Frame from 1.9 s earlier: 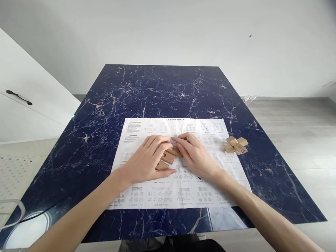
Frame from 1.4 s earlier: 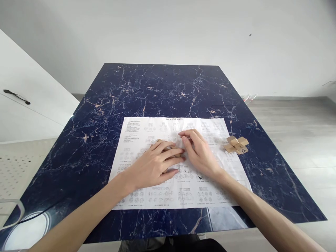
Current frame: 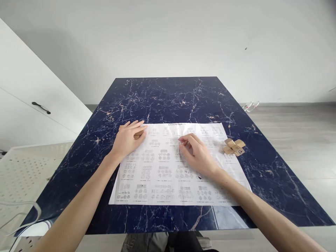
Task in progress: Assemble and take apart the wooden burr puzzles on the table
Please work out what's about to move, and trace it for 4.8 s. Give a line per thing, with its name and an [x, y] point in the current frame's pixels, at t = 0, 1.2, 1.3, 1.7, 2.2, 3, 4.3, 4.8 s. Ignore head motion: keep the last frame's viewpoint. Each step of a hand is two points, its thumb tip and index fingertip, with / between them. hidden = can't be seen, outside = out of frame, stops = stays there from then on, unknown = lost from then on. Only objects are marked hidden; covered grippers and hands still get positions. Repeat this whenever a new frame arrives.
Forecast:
notched wooden burr block marked 1: [234, 147] [234, 150] [233, 149] [210, 148] [166, 150] [162, 148] [162, 141] [163, 143]
notched wooden burr block marked 2: [233, 146] hidden hidden [211, 147] [167, 149] [162, 151] [162, 143] [163, 146]
notched wooden burr block marked 3: [237, 150] hidden hidden [209, 151] [167, 152] [161, 149] [163, 142] [165, 141]
left hand: [147, 132]/[148, 127] [166, 157]/[170, 143] [165, 156]/[170, 144] [165, 157]/[170, 150] [158, 147]/[161, 139] [169, 159]/[170, 141] [167, 146]/[171, 143] [169, 152]/[167, 134]
right hand: [182, 145]/[179, 143] [222, 149]/[224, 140] [223, 147]/[224, 143] [216, 133]/[205, 136] [170, 135]/[163, 138] [168, 134]/[161, 134] [169, 140]/[173, 150] [169, 144]/[176, 152]

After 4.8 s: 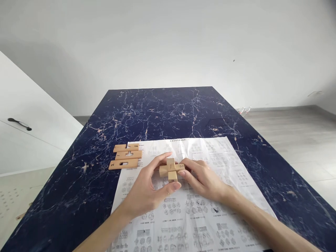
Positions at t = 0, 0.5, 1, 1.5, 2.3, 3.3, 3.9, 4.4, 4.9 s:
notched wooden burr block marked 1: [172, 170] [171, 171] [170, 173] [173, 174] [170, 176] [172, 180] [168, 170] [170, 177] [171, 176]
notched wooden burr block marked 2: [172, 175] [171, 176] [171, 177] [173, 179] [170, 181] [171, 168] [167, 167] [169, 176] [165, 176]
notched wooden burr block marked 3: [175, 169] [175, 171] [174, 173] [176, 172] [176, 178] [166, 174] [172, 172] [178, 175] [177, 175]
left hand: [181, 183]/[173, 155] [181, 182]/[180, 169] [181, 182]/[180, 176] [182, 189]/[178, 156] [181, 185]/[180, 170] [182, 189]/[175, 158] [177, 177]/[173, 178] [175, 172]/[178, 186] [186, 193]/[177, 158]
right hand: [178, 170]/[187, 179] [179, 172]/[182, 180] [179, 174]/[185, 182] [180, 172]/[187, 183] [177, 181]/[187, 187] [177, 169]/[179, 181] [176, 174]/[177, 181] [179, 175]/[180, 182] [178, 172]/[187, 184]

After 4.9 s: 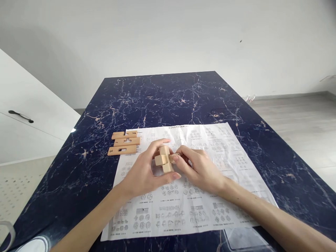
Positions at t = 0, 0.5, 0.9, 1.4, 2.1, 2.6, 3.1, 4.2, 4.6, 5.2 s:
notched wooden burr block marked 1: [166, 160] [166, 160] [165, 161] [165, 162] [167, 159] [168, 162] [167, 162] [169, 167] [168, 167] [115, 164]
notched wooden burr block marked 2: [160, 160] [159, 158] [158, 160] [157, 159] [159, 157] [158, 159] [159, 160] [157, 165] [155, 167] [157, 162]
notched wooden burr block marked 3: [173, 159] [173, 158] [172, 158] [172, 159] [176, 157] [177, 160] [177, 161] [177, 167] [175, 167] [170, 164]
left hand: [181, 175]/[172, 143] [176, 177]/[174, 145] [176, 178]/[173, 151] [176, 177]/[172, 153] [179, 175]/[175, 148] [180, 183]/[176, 149] [180, 183]/[176, 150] [182, 197]/[178, 153] [181, 198]/[175, 149] [128, 168]/[112, 153]
right hand: [173, 156]/[182, 167] [173, 162]/[172, 159] [173, 161]/[171, 160] [173, 162]/[176, 167] [170, 168]/[179, 174] [171, 169]/[183, 176] [172, 170]/[183, 177] [171, 177]/[179, 181] [168, 178]/[178, 183] [165, 173]/[181, 178]

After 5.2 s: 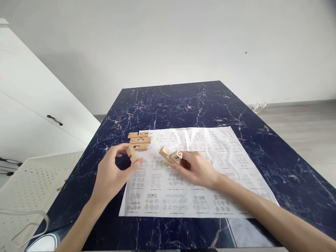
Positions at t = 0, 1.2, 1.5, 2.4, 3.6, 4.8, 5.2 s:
notched wooden burr block marked 2: [165, 154] [166, 162] [170, 165] [169, 168] [139, 175] [131, 169] [132, 168]
notched wooden burr block marked 3: [175, 157] [174, 160] [172, 166] [176, 164] [176, 151] [133, 185] [130, 175]
left hand: [142, 157]/[129, 146] [165, 158]/[164, 159] [168, 156]/[157, 168] [176, 168]/[162, 172] [137, 172]/[126, 188] [132, 190]/[133, 184] [128, 178]/[130, 171]
right hand: [172, 164]/[185, 169] [170, 170]/[183, 173] [174, 162]/[183, 165] [174, 158]/[190, 167] [180, 143]/[187, 159] [168, 173]/[172, 177] [168, 174]/[172, 177]

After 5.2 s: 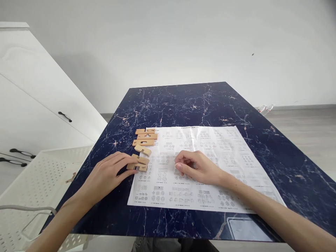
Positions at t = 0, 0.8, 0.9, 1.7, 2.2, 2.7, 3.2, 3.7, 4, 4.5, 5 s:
notched wooden burr block marked 3: [138, 167] [137, 159] stops
left hand: [136, 169]/[137, 164] [128, 127]/[117, 134] [130, 127]/[120, 134] [139, 129]/[137, 128] [143, 132]/[143, 130] [142, 132]/[143, 130] [142, 134]/[145, 131] [143, 134]/[145, 130] [143, 133]/[147, 130] [145, 133]/[149, 134] [144, 132]/[148, 134]
right hand: [175, 166]/[178, 170] [176, 160]/[181, 169] [176, 159]/[181, 168] stops

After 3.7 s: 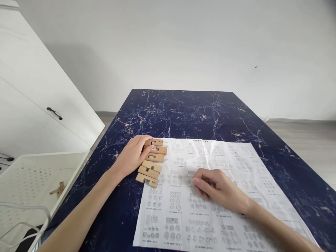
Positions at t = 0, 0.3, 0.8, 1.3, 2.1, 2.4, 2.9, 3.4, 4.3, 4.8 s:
flat wooden piece with open notch, marked 1: [155, 142] [156, 143] [157, 143] [157, 145] [158, 148] [158, 148] [157, 146] [157, 144] [200, 154] [198, 157]
flat wooden piece with cross-shaped slot: [156, 150] [157, 150] [159, 149] [160, 150] [160, 151] [160, 151] [158, 150] [157, 147] [208, 158] [221, 154]
flat slotted wooden piece marked 2: [153, 157] [153, 157] [153, 157] [153, 157] [157, 156] [157, 157] [157, 156] [158, 154] [211, 167] [205, 168]
left hand: [153, 146]/[153, 140] [153, 145]/[155, 140] [155, 145]/[158, 145] [154, 144]/[157, 145] [158, 147]/[154, 149] [160, 149]/[152, 149] [159, 147]/[150, 149] [162, 152]/[147, 148] [215, 164]/[197, 166] [215, 167]/[203, 163]
right hand: [193, 180]/[199, 193] [192, 180]/[199, 193] [192, 180]/[199, 192] [192, 179]/[199, 191] [192, 179]/[198, 192] [192, 179]/[198, 192] [192, 179]/[198, 191] [192, 179]/[199, 191] [212, 161]/[207, 168] [233, 140]/[222, 150]

